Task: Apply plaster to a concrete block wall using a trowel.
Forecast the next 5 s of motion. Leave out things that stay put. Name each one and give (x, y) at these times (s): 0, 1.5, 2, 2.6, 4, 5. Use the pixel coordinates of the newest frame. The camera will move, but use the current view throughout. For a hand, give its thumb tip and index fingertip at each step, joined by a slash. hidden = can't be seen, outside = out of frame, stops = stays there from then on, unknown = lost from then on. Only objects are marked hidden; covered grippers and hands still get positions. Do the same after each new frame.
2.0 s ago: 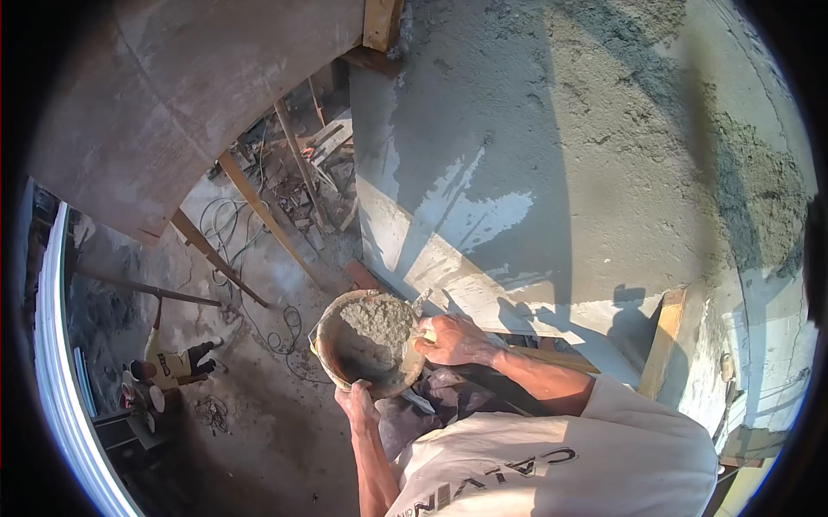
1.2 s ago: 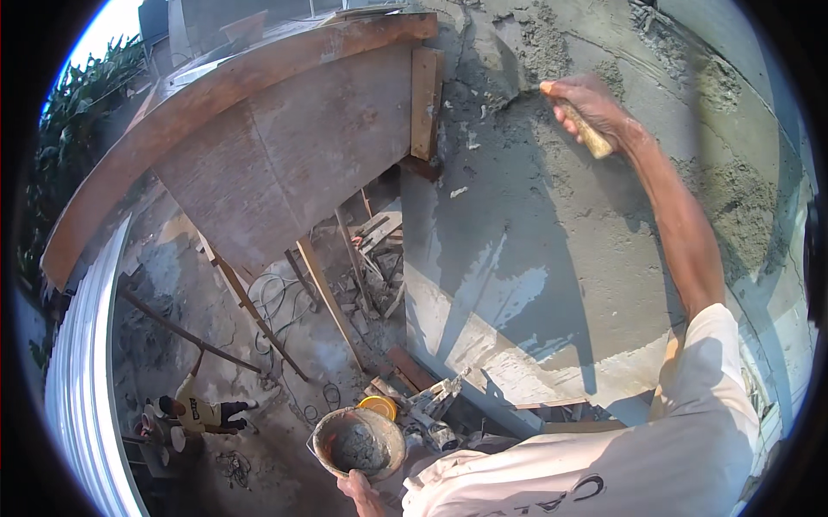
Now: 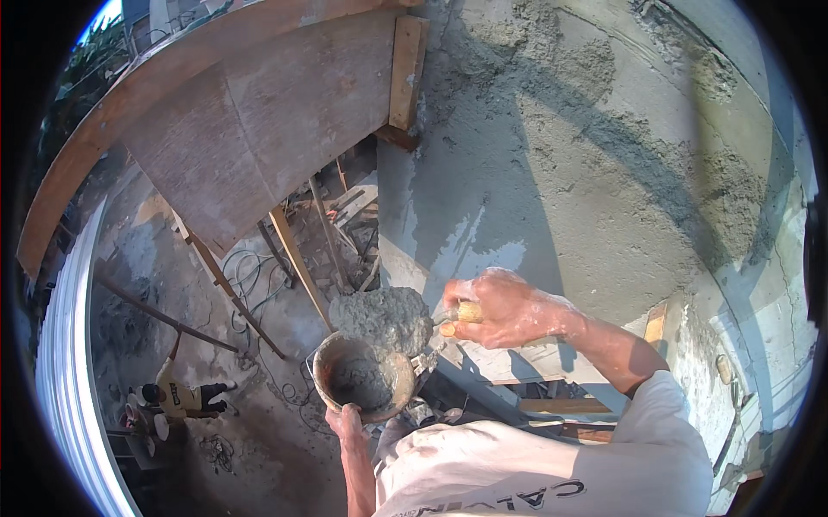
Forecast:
plaster-stained white bucket: (364, 376) (366, 376) (334, 413) (378, 364) (347, 384) (366, 365)
wooden-handled trowel: (424, 322) (401, 341) (482, 55) (413, 332) (490, 217) (426, 203)
left hand: (353, 404)/(347, 390) (355, 407)/(347, 391) (332, 443)/(318, 425) (355, 394)/(346, 378) (332, 413)/(321, 398) (353, 395)/(344, 378)
right hand: (452, 328)/(457, 310) (418, 349)/(423, 333) (503, 41)/(505, 66) (431, 346)/(425, 334) (518, 222)/(526, 224) (464, 219)/(467, 200)

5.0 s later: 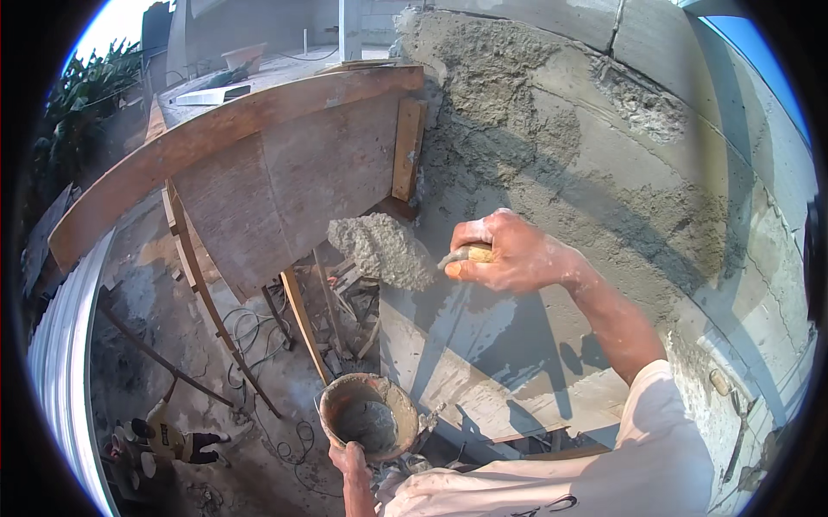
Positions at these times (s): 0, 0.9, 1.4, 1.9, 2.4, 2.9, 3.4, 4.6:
plaster-stained white bucket: (369, 416) (366, 421) (398, 398) (395, 400) (369, 420) (356, 439) (400, 409) (376, 378)
wooden-handled trowel: (427, 261) (469, 364) (424, 398) (410, 424) (405, 323) outside (481, 384) (400, 388)
left hand: (355, 444)/(346, 429) (355, 444)/(339, 431) (393, 425)/(368, 397) (372, 431)/(363, 411) (354, 446)/(347, 432) (332, 472)/(310, 453) (374, 430)/(370, 413) (360, 410)/(351, 392)
right hand: (458, 273)/(460, 258) (486, 367)/(488, 357) (431, 402)/(431, 393) (419, 433)/(424, 426) (423, 338)/(429, 319) outside (501, 392)/(499, 382) (404, 395)/(414, 393)

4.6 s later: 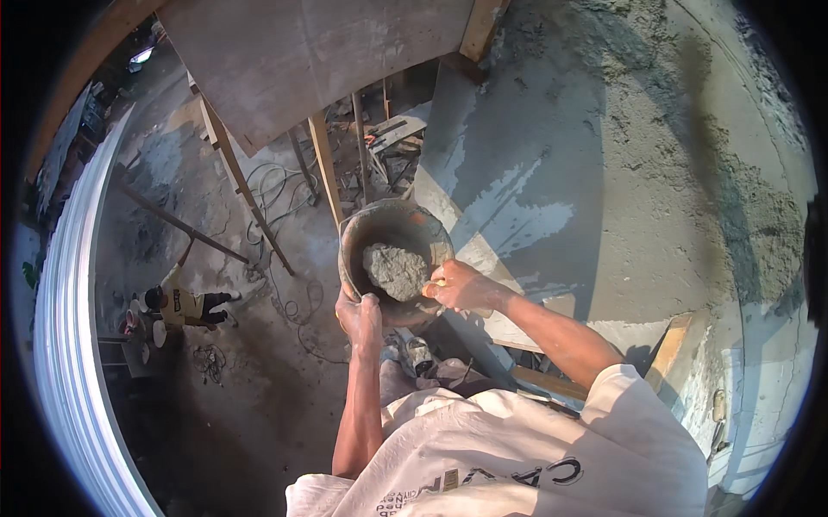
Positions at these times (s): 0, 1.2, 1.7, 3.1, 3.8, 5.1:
plaster-stained white bucket: (395, 261) (333, 336) (329, 326) (392, 266) (338, 311) (419, 249)
wooden-handled trowel: (419, 279) (560, 44) hidden (428, 248) hidden (455, 236)
left hand: (369, 296)/(364, 274) (321, 359)/(305, 339) (315, 358)/(298, 339) (371, 300)/(362, 272) (323, 346)/(306, 323) (392, 283)/(386, 254)
right hand: (423, 289)/(434, 287) (607, 68)/(607, 57) unknown

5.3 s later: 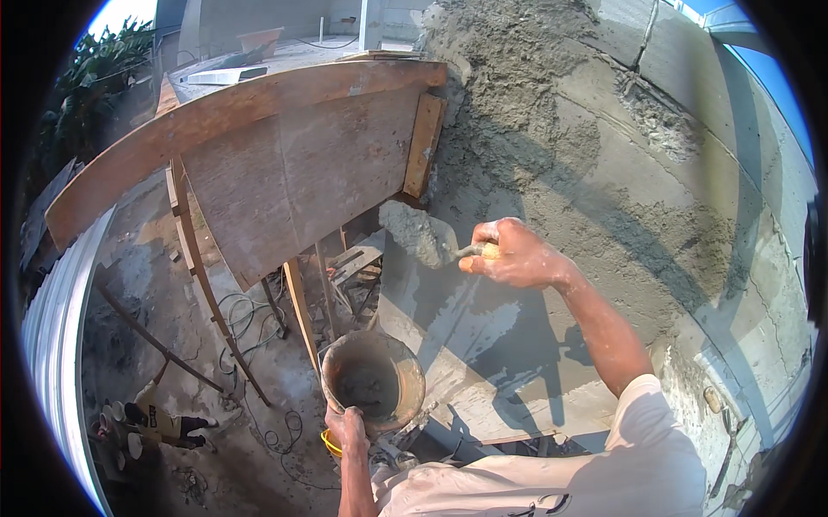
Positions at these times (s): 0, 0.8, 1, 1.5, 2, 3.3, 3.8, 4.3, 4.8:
plaster-stained white bucket: (373, 380) (310, 457) (313, 452) (353, 415) (380, 373) (327, 455) (338, 428) (334, 445) (325, 404)
wooden-handled trowel: (450, 249) (470, 114) (414, 76) (393, 388) (400, 375) (495, 134) (511, 166) (475, 217) (374, 357)
short thin wooden strip: (380, 56) (380, 56) (346, 44) hidden hidden hidden hidden hidden hidden
left hand: (357, 411)/(347, 390) (306, 487)/(292, 471) (313, 484)/(296, 468) (338, 442)/(329, 424) (365, 402)/(344, 368) (324, 485)/(308, 470) (332, 461)/(320, 444) (327, 473)/(313, 456) (312, 434)/(302, 418)
right hand: (469, 265)/(484, 259) (472, 118)/(476, 125) (418, 70)/(419, 87) (412, 390)/(410, 382) (408, 382)/(412, 379) (500, 135)/(509, 148) (518, 172)/(524, 175) (504, 212)/(509, 211) (409, 352)/(415, 336)

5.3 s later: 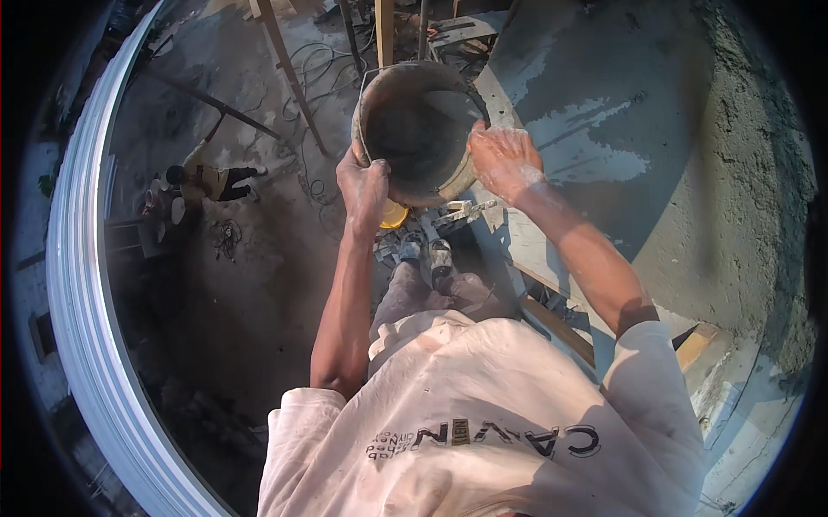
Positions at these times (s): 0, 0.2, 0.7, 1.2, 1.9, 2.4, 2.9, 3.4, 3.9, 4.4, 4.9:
plaster-stained white bucket: (419, 132) (445, 125) (457, 129) (462, 124) (475, 106) (471, 111) (482, 137) (442, 137) (378, 196) (365, 211) (377, 203)
wooden-handled trowel: (466, 116) (441, 132) (468, 120) (484, 111) (487, 132) (497, 122) (472, 167) (507, 126) outside (705, 14) hidden
left hand: (382, 164)/(381, 140) (396, 153)/(399, 128) (397, 143)/(407, 115) (402, 140)/(412, 104) (424, 140)/(427, 111) (431, 154)/(424, 108) (424, 177)/(418, 129) (415, 176)/(405, 153) (361, 234)/(349, 213) (348, 247)/(339, 230) (358, 238)/(348, 219)
right hand: (482, 147)/(484, 138) (451, 167)/(454, 166) (473, 163)/(476, 155) (484, 150)/(486, 151) (502, 150)/(500, 152) (505, 126)/(514, 124) (477, 168)/(479, 188) (531, 142)/(543, 152) unknown

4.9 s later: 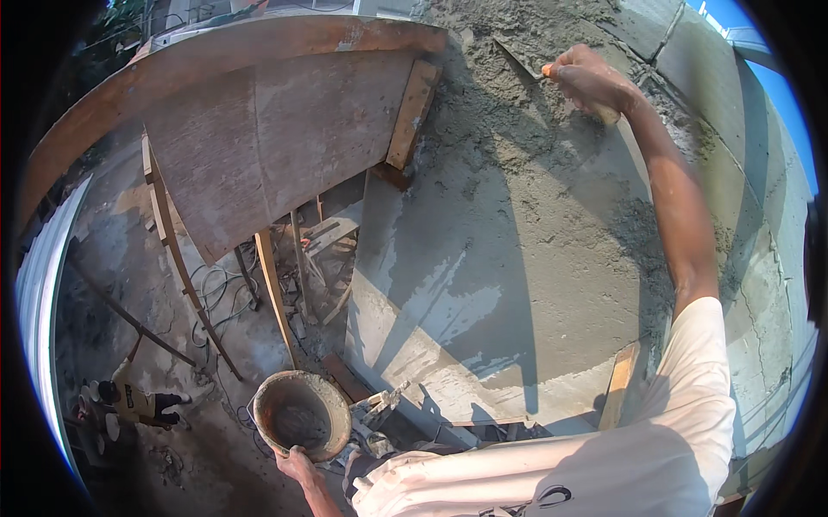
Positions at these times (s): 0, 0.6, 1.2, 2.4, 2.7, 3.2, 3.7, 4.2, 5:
plaster-stained white bucket: (301, 416) (298, 419) (302, 418) (319, 367) (348, 333) (355, 327) (360, 322) (364, 329) (296, 405)
wooden-handled trowel: (542, 74) (505, 100) (566, 37) (389, 325) (356, 346) (369, 328) (372, 307) (361, 353) (476, 223)
left hand: (297, 448)/(283, 435) (296, 453)/(281, 438) (298, 451)/(281, 434) (301, 401)/(292, 382) (320, 368)/(314, 347) (318, 352)/(316, 326) (329, 356)/(320, 324) (335, 367)/(328, 344) (293, 437)/(277, 421)
right hand: (546, 72)/(555, 87) (531, 94)/(517, 109) (574, 36)/(577, 50) (426, 326)/(431, 312) (379, 352)/(379, 346) (387, 347)/(391, 343) (376, 322)/(382, 319) (366, 361)/(377, 365) (495, 226)/(492, 234)

